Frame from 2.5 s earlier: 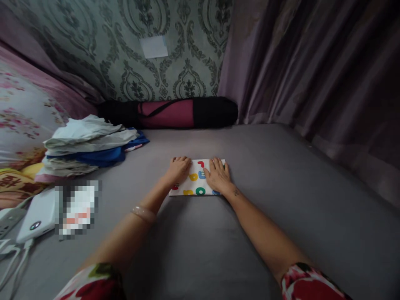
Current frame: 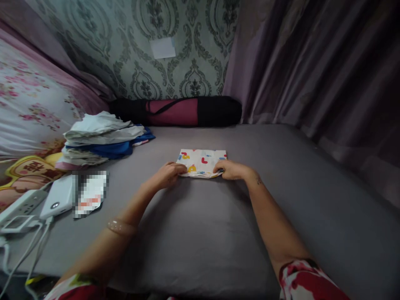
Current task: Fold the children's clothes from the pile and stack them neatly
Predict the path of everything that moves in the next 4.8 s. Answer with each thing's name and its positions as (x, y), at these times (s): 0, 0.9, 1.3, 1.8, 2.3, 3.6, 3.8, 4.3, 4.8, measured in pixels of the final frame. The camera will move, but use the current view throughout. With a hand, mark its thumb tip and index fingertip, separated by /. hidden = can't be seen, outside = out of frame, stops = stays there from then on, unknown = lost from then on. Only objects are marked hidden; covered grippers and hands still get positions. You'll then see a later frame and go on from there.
left hand: (174, 176)/(188, 175) (202, 163)/(201, 155) (197, 162)/(196, 156) (193, 162)/(191, 156) (188, 160)/(189, 155) (172, 155)/(176, 147) (173, 155)/(176, 148) (192, 155)/(196, 147) (198, 160)/(198, 153)
right hand: (225, 175)/(212, 175) (204, 164)/(204, 155) (204, 163)/(205, 155) (211, 159)/(218, 152) (197, 157)/(201, 150) (177, 158)/(182, 150) (177, 164)/(180, 152) (199, 158)/(201, 150) (200, 160)/(202, 152)

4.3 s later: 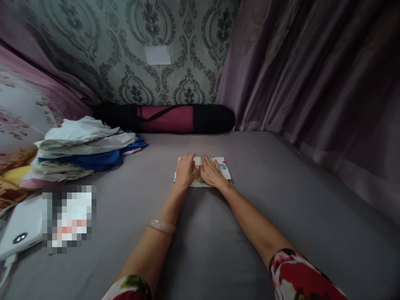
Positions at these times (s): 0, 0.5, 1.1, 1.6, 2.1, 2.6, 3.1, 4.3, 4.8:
left hand: (193, 163)/(196, 154) (198, 167)/(197, 161) (197, 167)/(193, 160) (194, 166)/(189, 159) (191, 164)/(185, 159) (198, 166)/(196, 160) (194, 167)/(190, 160) (180, 169)/(177, 172) (180, 169)/(177, 171)

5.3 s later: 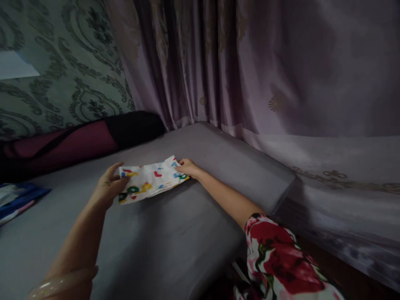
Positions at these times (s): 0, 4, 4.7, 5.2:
white garment with colorful letters: (152, 179) (231, 153) stops
white baby shirt with bear print: (6, 191) outside (32, 202) (70, 211)
right hand: (176, 169)/(176, 168) (174, 181)/(167, 179) (154, 178)/(152, 181) (106, 188)/(103, 193)

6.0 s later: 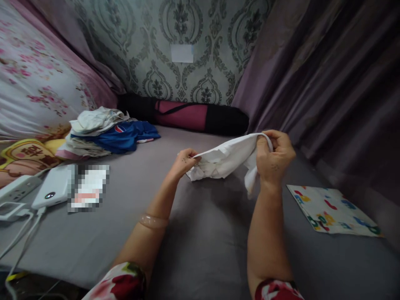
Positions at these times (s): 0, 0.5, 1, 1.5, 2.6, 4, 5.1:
white baby shirt with bear print: (225, 160) (217, 162) (210, 183) (204, 181) (204, 180) (222, 117) (222, 155)
left hand: (199, 157)/(198, 158) (188, 138)/(189, 133) unknown
right hand: (262, 136)/(260, 134) (243, 154)/(240, 159) (235, 180)/(233, 179) (217, 172)/(218, 176) (226, 170)/(227, 173) (267, 112)/(259, 115) (251, 128)/(255, 128)

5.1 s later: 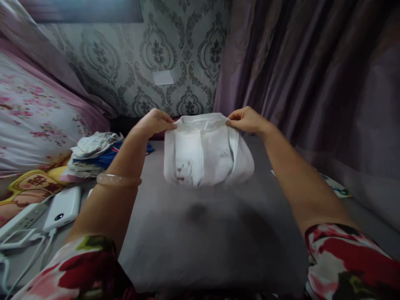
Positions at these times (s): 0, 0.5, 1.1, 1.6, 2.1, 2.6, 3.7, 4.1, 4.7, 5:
white baby shirt with bear print: (206, 152) (202, 140) (203, 120) (199, 143) (200, 142) (203, 142) (197, 216) (202, 208) (202, 184) (201, 177)
left hand: (178, 126)/(174, 126) (181, 119)/(180, 121) (175, 103)/(173, 106) (176, 110)/(174, 110) unknown
right hand: (223, 127)/(226, 127) (223, 129)/(224, 129) (232, 105)/(230, 107) (228, 107)/(227, 111) (228, 112)/(226, 114) (231, 117)/(228, 117) (247, 138)/(241, 140) (221, 167)/(222, 168) (216, 158)/(218, 159) (215, 153)/(216, 155)

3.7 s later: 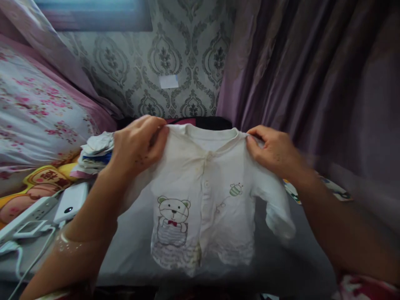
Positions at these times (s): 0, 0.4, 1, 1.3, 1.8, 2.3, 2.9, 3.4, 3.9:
white baby shirt with bear print: (204, 196) (204, 205) (204, 183) (203, 176) (202, 179) (202, 176) (202, 176) (201, 175) (203, 172)
left hand: (167, 134)/(168, 131) (186, 165)/(185, 168) (188, 156)/(186, 158) (188, 152)/(186, 154) (190, 155)/(189, 157) (192, 152)/(190, 153) (196, 154)/(196, 151) (221, 162)/(220, 159) (218, 166)/(218, 159)
right hand: (248, 138)/(242, 140) (223, 167)/(224, 168) (218, 159)/(220, 160) (217, 154)/(218, 156) (213, 154)/(213, 157) (212, 152)/(211, 153) unknown

